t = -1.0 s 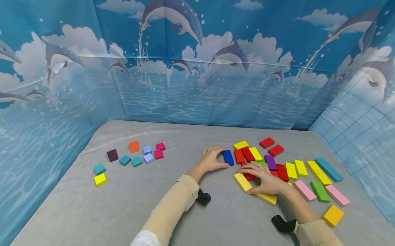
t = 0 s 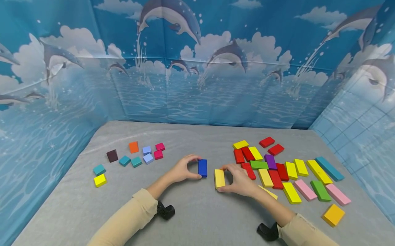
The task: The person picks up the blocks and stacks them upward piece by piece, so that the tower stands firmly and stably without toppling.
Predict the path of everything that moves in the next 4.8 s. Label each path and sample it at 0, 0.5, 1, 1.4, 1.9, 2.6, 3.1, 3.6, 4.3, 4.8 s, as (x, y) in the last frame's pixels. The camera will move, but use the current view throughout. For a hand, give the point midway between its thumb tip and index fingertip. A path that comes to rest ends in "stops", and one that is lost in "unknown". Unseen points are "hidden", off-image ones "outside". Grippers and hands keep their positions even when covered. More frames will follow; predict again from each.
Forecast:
dark blue block: (202, 168) (186, 177) (183, 178) stops
pale yellow block: (220, 178) (201, 177) (193, 178) stops
red block: (239, 156) (239, 156) (239, 156) (239, 156) (239, 156) (239, 156) (239, 156) (239, 156) (232, 161) (219, 171)
red block: (249, 170) (249, 170) (249, 170) (249, 170) (249, 170) (249, 170) (249, 170) (248, 170) (248, 171) (235, 174)
left hand: (209, 168) (192, 177) (188, 179) (188, 179) (189, 175) (233, 160) (243, 156) (245, 156) (239, 160) (227, 171)
right hand: (224, 179) (205, 179) (197, 180) (196, 179) (201, 177) (252, 171) (255, 172) (255, 171) (254, 172) (241, 175)

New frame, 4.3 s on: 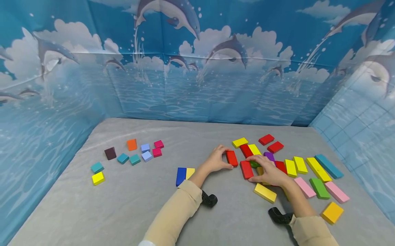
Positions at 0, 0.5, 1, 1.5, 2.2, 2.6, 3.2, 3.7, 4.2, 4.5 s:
red block: (231, 159) (218, 169) (203, 177) (199, 178) stops
red block: (247, 169) (234, 173) (218, 178) (209, 178) stops
pale yellow block: (265, 193) (265, 193) (265, 193) (265, 193) (265, 193) (265, 193) (265, 193) (263, 191) (241, 180) (218, 165)
left hand: (239, 158) (226, 169) (210, 176) (206, 178) (205, 179) (202, 177) (187, 179) stops
right hand: (253, 170) (240, 173) (224, 178) (216, 179) (213, 179) (225, 172) (265, 186) (270, 193) (249, 181) (226, 167)

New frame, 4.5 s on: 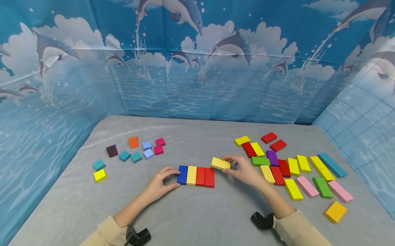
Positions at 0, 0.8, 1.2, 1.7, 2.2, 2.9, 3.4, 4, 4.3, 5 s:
pale yellow block: (220, 164) (192, 159) (189, 161) stops
bright yellow block: (242, 140) (242, 140) (242, 140) (242, 140) (242, 140) (242, 140) (233, 142) (211, 158) (207, 161) (205, 163)
right hand: (228, 166) (198, 160) (197, 159) (196, 161) (216, 145) (248, 140) (241, 142) (219, 160) (216, 161) (214, 163)

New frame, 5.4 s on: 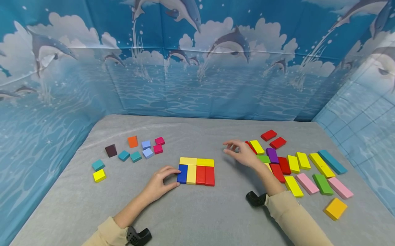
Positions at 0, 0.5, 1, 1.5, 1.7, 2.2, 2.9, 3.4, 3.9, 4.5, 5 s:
red block: (249, 145) (248, 148) (242, 153) (220, 158) (204, 173) (187, 190) stops
bright yellow block: (257, 147) (257, 147) (257, 147) (257, 147) (257, 147) (257, 147) (257, 147) (257, 147) (256, 147) (251, 148) (222, 163)
right hand: (230, 149) (256, 150) (250, 153) (228, 160) (212, 174) (195, 191) (196, 190) (228, 157) (262, 148) (259, 148) (229, 165)

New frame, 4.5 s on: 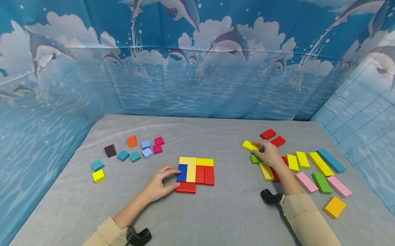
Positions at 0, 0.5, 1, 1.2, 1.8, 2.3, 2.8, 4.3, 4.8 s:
bright yellow block: (251, 147) (221, 161) (205, 189) stops
pale yellow block: (266, 172) (266, 172) (266, 172) (266, 172) (266, 172) (266, 172) (266, 171) (201, 168) (187, 170)
right hand: (258, 147) (228, 163) (211, 190) (212, 190) (212, 191) (231, 170) (269, 169) (206, 169) (193, 172)

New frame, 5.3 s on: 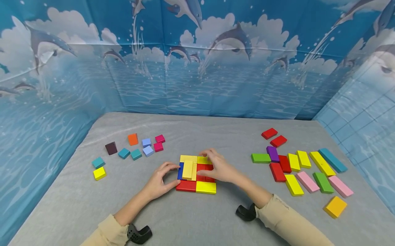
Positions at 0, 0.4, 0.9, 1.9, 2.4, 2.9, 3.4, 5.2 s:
red block: (278, 172) (278, 172) (278, 172) (225, 169) (207, 171) stops
right hand: (205, 164) (258, 157) (284, 172) (232, 170) (213, 173) (213, 173) (264, 146) (332, 168)

